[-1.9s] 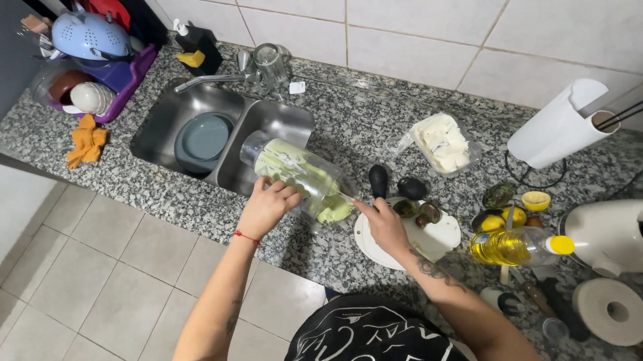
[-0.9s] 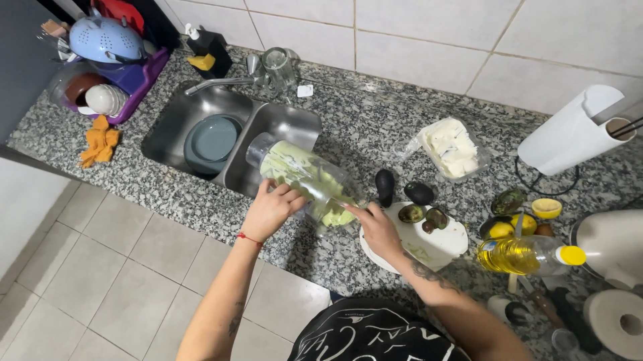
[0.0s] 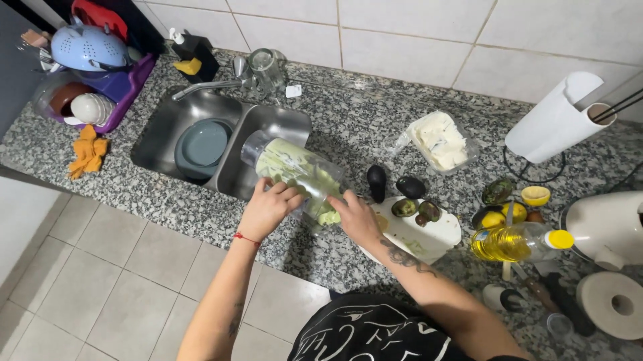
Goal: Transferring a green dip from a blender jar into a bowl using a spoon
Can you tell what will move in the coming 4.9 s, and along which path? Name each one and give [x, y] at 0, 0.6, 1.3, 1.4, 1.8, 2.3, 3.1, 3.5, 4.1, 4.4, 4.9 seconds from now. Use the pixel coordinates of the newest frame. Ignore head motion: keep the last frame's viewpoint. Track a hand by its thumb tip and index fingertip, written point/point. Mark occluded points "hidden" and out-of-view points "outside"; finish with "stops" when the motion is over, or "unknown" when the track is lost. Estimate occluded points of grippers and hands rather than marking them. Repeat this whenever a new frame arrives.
clear blender jar: [295, 171] [291, 170] [293, 170] [291, 168] [289, 170] [289, 168] [286, 170] [284, 170] [279, 170] stops
metal spoon: [321, 195] [334, 191] [342, 199] [338, 202] [346, 195] [341, 204] [340, 210] [342, 210] [351, 203] [342, 206] [348, 208]
left hand: [292, 200]/[296, 198] [291, 199]/[293, 200] [292, 200]/[294, 201] [291, 199]/[293, 201] [289, 200]/[291, 200] [290, 200]/[292, 199] [288, 204]/[290, 200] [287, 202]/[288, 201] [282, 202]/[284, 201] [282, 203]/[284, 202] [266, 200]/[269, 201]
right hand: [343, 207]/[330, 201] [359, 205]/[345, 194] [365, 214]/[351, 203] [364, 215]/[351, 205] [369, 212]/[356, 203] [366, 217]/[350, 208] [365, 220]/[349, 211] [367, 221]/[350, 211] [373, 219]/[360, 208] [364, 217]/[352, 209] [366, 221]/[357, 213]

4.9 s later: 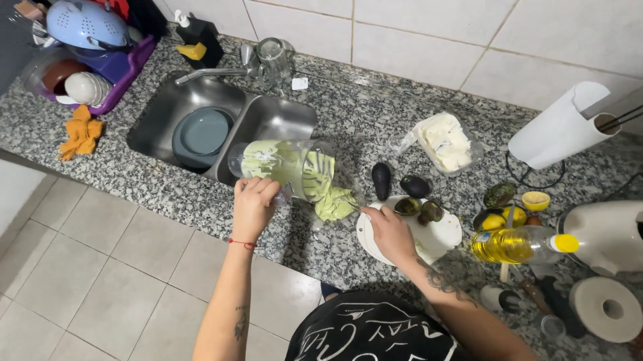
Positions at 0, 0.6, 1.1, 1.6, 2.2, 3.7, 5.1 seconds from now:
clear blender jar: [283, 166] [275, 168] [267, 169] [265, 174] [264, 179] [289, 180] [295, 173]
metal spoon: [354, 205] [356, 196] [356, 189] [337, 193] [361, 191] hidden hidden
left hand: [271, 193]/[275, 194] [267, 198]/[251, 205] [257, 203]/[242, 213] [257, 207]/[242, 218] [255, 213]/[241, 223] [281, 213]/[264, 219] [283, 203]/[271, 209]
right hand: [371, 218]/[363, 210] [373, 202]/[365, 199] [369, 195]/[362, 193] [353, 196]/[345, 192] [381, 195]/[376, 194] [310, 178]/[304, 173] [316, 168]/[311, 167]

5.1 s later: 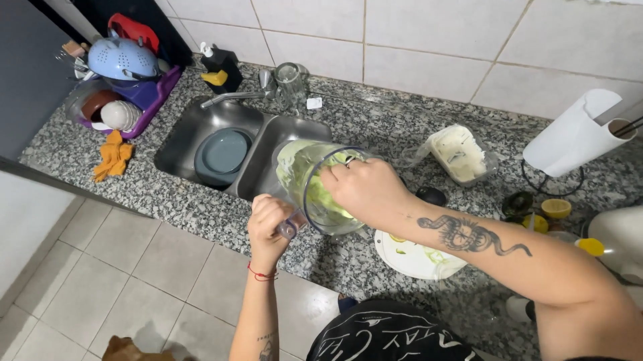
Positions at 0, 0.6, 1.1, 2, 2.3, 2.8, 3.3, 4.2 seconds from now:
clear blender jar: [316, 183] [316, 181] [315, 183] [316, 182] [317, 181] [324, 188] [288, 187] [275, 203]
metal spoon: hidden hidden hidden hidden hidden [349, 206] [363, 185] [371, 213]
left hand: [306, 211]/[295, 217] [301, 210]/[291, 218] [301, 211]/[291, 219] [304, 211]/[293, 217] [305, 209]/[290, 215] [305, 209]/[288, 206] [282, 218]/[266, 222] [268, 240]/[250, 243]
right hand: [337, 178]/[332, 177] [338, 185]/[335, 183] [344, 185]/[339, 184] [336, 182]/[336, 184] [347, 188]/[343, 188] [366, 204]/[355, 202] [397, 189]/[388, 185] [392, 228]/[382, 220]

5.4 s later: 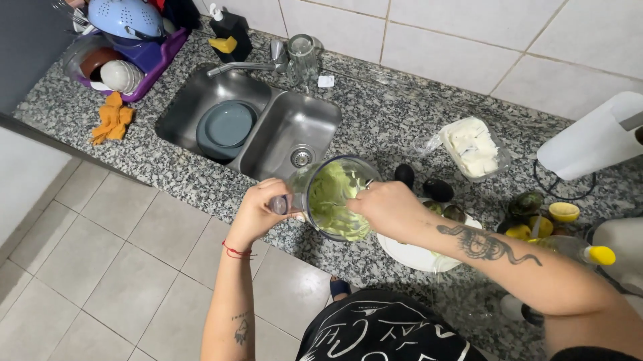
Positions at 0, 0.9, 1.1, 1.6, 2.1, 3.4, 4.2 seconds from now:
clear blender jar: [332, 197] [273, 181] [258, 187] [273, 206] [285, 214] [314, 180] [318, 180]
metal spoon: [340, 205] [381, 172] [373, 199] [377, 195] [389, 186] [327, 173] hidden
left hand: [305, 213]/[287, 208] [259, 215]/[243, 211] [248, 225]/[231, 225] [259, 238]/[242, 234] [271, 237]/[254, 229] [277, 145]/[313, 137] [276, 153]/[311, 141]
right hand: [366, 208]/[359, 210] [409, 187]/[403, 180] [392, 212]/[383, 206] [398, 212]/[390, 205] [413, 201]/[409, 198] [343, 180]/[335, 178] [328, 173]/[328, 175]

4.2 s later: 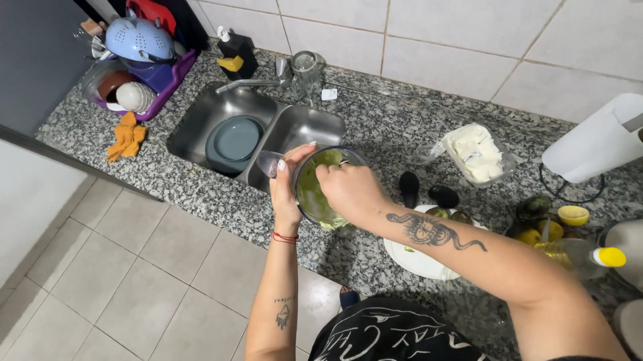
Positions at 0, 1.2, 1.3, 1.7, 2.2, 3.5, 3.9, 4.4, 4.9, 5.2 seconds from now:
clear blender jar: [321, 185] [327, 178] [328, 178] [321, 178] [326, 179] [295, 184] [266, 217] [276, 223] [270, 190] [281, 178]
metal spoon: hidden hidden hidden hidden hidden [351, 191] [382, 204] [378, 204] [390, 196] [377, 184]
left hand: [281, 160]/[314, 148] [284, 164]/[317, 144] [283, 166]/[317, 145] [275, 165]/[312, 146] [284, 166]/[320, 147] [247, 184]/[269, 161] [217, 217]/[239, 202] [226, 222]/[246, 199] [224, 171]/[255, 158] [234, 159]/[265, 147]
right hand: [332, 179]/[331, 181] [328, 172]/[332, 175] [324, 177]/[328, 179] [326, 186]/[320, 185] [330, 180]/[326, 179] [388, 197]/[379, 193] [398, 215]/[388, 208] [404, 222]/[391, 213] [415, 218]/[405, 211] [416, 203]/[410, 194]

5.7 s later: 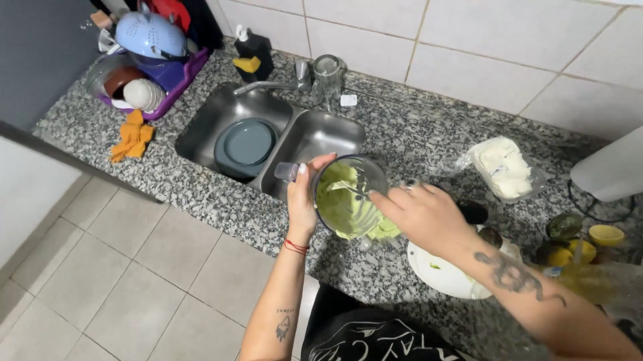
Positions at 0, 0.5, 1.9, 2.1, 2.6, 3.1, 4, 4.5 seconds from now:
clear blender jar: [347, 196] [364, 191] [385, 203] [385, 200] [391, 200] [392, 204] [392, 197] [395, 193]
left hand: [300, 159]/[330, 149] [328, 161]/[358, 149] [344, 174]/[382, 157] [342, 171]/[380, 155] [348, 165]/[384, 153] [352, 163]/[390, 153] [352, 160]/[389, 150] [354, 165]/[387, 147]
right hand: [392, 197]/[379, 193] [367, 189]/[365, 190] [380, 190]/[375, 186] [383, 189]/[377, 184] [377, 182]/[371, 177] [379, 186]/[374, 183] [397, 185]/[386, 172] [389, 185]/[394, 199]

